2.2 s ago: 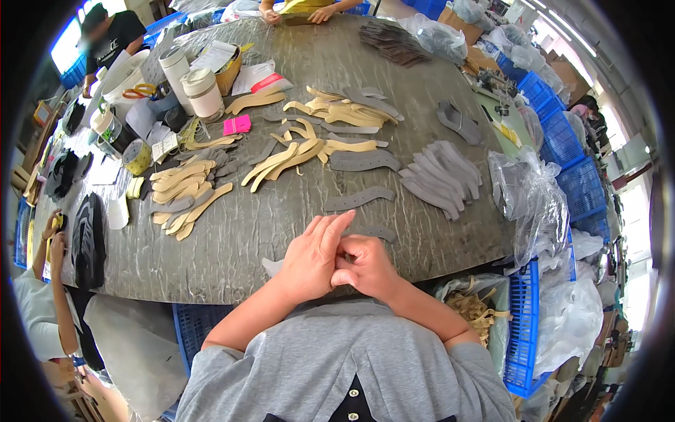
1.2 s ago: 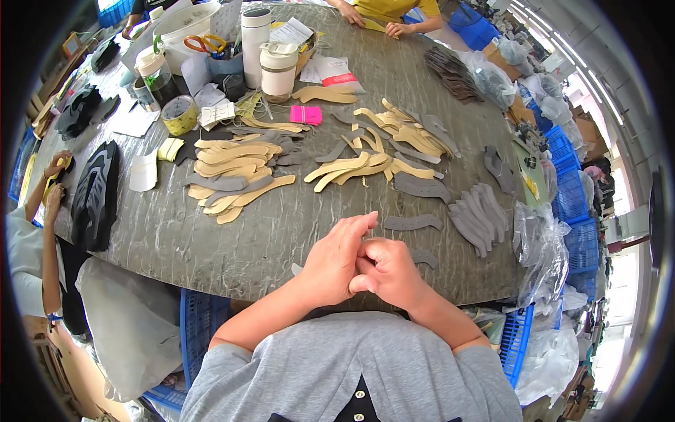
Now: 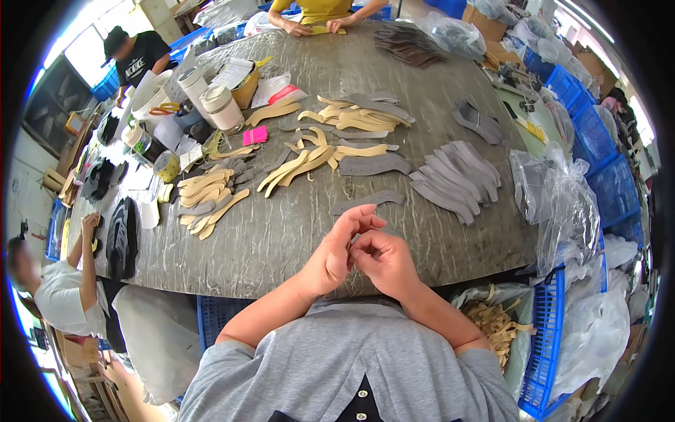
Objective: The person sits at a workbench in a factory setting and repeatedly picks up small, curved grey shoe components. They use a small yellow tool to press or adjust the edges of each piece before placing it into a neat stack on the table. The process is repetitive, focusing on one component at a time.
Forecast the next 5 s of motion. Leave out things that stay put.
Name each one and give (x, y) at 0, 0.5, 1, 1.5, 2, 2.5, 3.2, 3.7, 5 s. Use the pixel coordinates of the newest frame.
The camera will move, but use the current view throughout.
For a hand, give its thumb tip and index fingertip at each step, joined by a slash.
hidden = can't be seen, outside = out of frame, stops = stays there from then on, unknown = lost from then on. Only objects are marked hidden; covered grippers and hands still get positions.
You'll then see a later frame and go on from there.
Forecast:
left hand: (335, 255)/(371, 206) (378, 295)/(386, 211) (347, 244)/(377, 206) (376, 289)/(381, 208) (363, 276)/(379, 208) (375, 292)/(380, 212) (360, 274)/(380, 207) (333, 236)/(366, 194) (333, 232)/(373, 200)
right hand: (352, 251)/(350, 256) (362, 252)/(359, 252) (356, 245)/(353, 247) (355, 250)/(352, 251) (352, 253)/(349, 250) (355, 249)/(351, 249) (352, 250)/(350, 249) (352, 244)/(351, 242) (350, 246)/(350, 249)

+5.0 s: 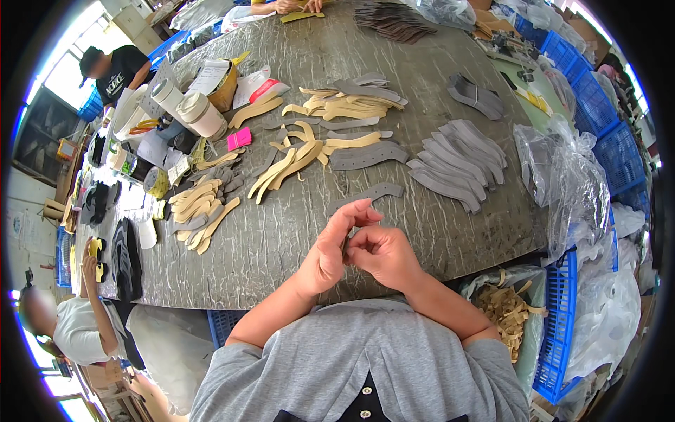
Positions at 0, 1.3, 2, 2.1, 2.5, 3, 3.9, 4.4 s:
narrow grey adhesive strip: hidden (346, 220) (282, 275) (283, 277) (285, 278) (285, 277) (337, 208) (333, 198)
left hand: (323, 250)/(368, 201) (318, 219)/(317, 207) (350, 241)/(357, 196) (352, 242)/(355, 196) (358, 246)/(353, 197) (357, 244)/(356, 198) (298, 182)/(311, 194) (331, 205)/(332, 206)
right hand: (348, 252)/(349, 255) (367, 227)/(366, 233) (360, 234)/(361, 231) (361, 234)/(363, 230) (361, 236)/(363, 233) (364, 234)/(365, 234) (444, 261)/(449, 263) (478, 278)/(477, 276)

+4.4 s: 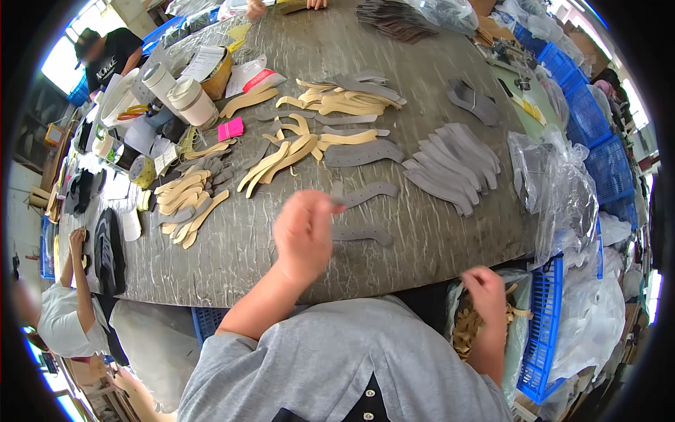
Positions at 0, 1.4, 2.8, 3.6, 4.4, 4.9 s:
grey perforated curved shoe piece: (361, 233) (361, 233) (347, 232) (444, 191) stops
narrow grey adhesive strip: (337, 196) (351, 232) (348, 230) (439, 191) stops
narrow grey adhesive strip: hidden hidden hidden (296, 259) (371, 262) (360, 214)
left hand: (331, 202)/(331, 203) (315, 229)/(311, 227) (316, 224)/(312, 224) (372, 251)/(355, 197) (354, 227)/(360, 208) (309, 226)/(315, 222)
right hand: (469, 282)/(468, 280) (387, 234)/(394, 219) (385, 246)/(380, 231) (354, 245)/(354, 233) (370, 228)/(364, 229) (444, 199)/(444, 199)

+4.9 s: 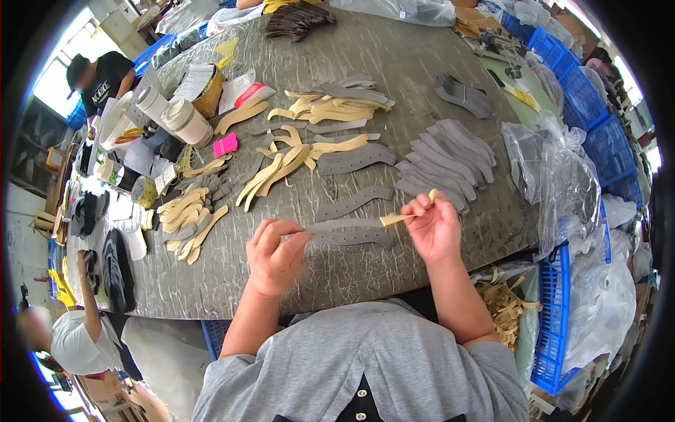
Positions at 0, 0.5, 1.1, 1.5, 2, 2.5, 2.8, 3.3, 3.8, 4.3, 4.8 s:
grey perforated curved shoe piece: (356, 238) (356, 238) (356, 238) (355, 238) (341, 238) (414, 189) (428, 198) stops
grey perforated curved shoe piece: (355, 200) (355, 200) (355, 200) (355, 200) (355, 200) (365, 195) (359, 233) (354, 238) stops
narrow grey adhesive strip: (346, 224) (356, 235) (354, 235) (355, 235) (339, 235) (414, 186) (427, 196) stops
narrow grey adhesive strip: hidden hidden hidden hidden hidden hidden hidden hidden hidden (354, 285) (350, 240)
yellow backing paper strip: (399, 217) (415, 236) (401, 237) (400, 246) (400, 259) (470, 223) hidden hidden hidden (375, 236) (435, 258)
left hand: (303, 237)/(308, 233) (313, 237)/(311, 233) (319, 233)/(317, 232) (321, 233)/(318, 232) (319, 231)/(317, 228) (334, 219)/(339, 206) (355, 254)/(346, 222) (371, 286)/(355, 210) (330, 270)/(353, 210) (348, 245)/(351, 229) (304, 239)/(302, 240)
right hand: (436, 197)/(436, 197) (396, 238)/(400, 230) (389, 239)/(393, 234) (388, 241)/(388, 233) (353, 255)/(331, 241) (422, 196)/(420, 192) (358, 251)/(356, 245) (336, 273)/(339, 263) (335, 267)/(336, 268) (360, 241)/(359, 241) (430, 214)/(433, 211)

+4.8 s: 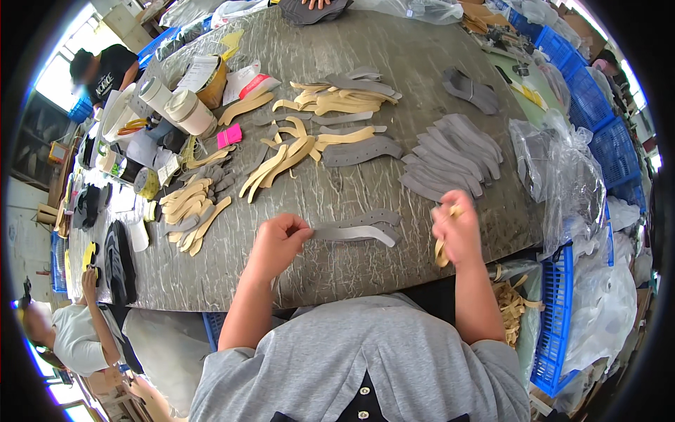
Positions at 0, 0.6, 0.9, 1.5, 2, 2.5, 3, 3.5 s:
grey perforated curved shoe piece: (356, 230) (356, 230) (356, 230) (353, 232) (419, 187) (441, 198) stops
narrow grey adhesive strip: (355, 233) (360, 233) (359, 234) (353, 233) (420, 183) (442, 195) stops
yellow backing paper strip: (440, 253) (409, 267) (409, 268) (432, 254) (417, 263) (399, 273) (378, 284) (382, 274)
yellow backing paper strip: (454, 212) (406, 230) (405, 231) hidden hidden hidden (369, 244) (379, 225)
left hand: (308, 231)/(306, 232) (322, 229)/(319, 229) (324, 229)/(321, 229) (323, 227)/(322, 225) (357, 234)/(344, 198) (377, 279)/(368, 201) (349, 258)/(372, 201) (356, 232)/(362, 220)
right hand: (436, 209)/(440, 206) (393, 234)/(399, 227) (392, 234)/(400, 229) (379, 244)/(368, 231) (408, 209)/(408, 201) (343, 259)/(345, 250) (344, 254)/(345, 254) (370, 232)/(361, 233)

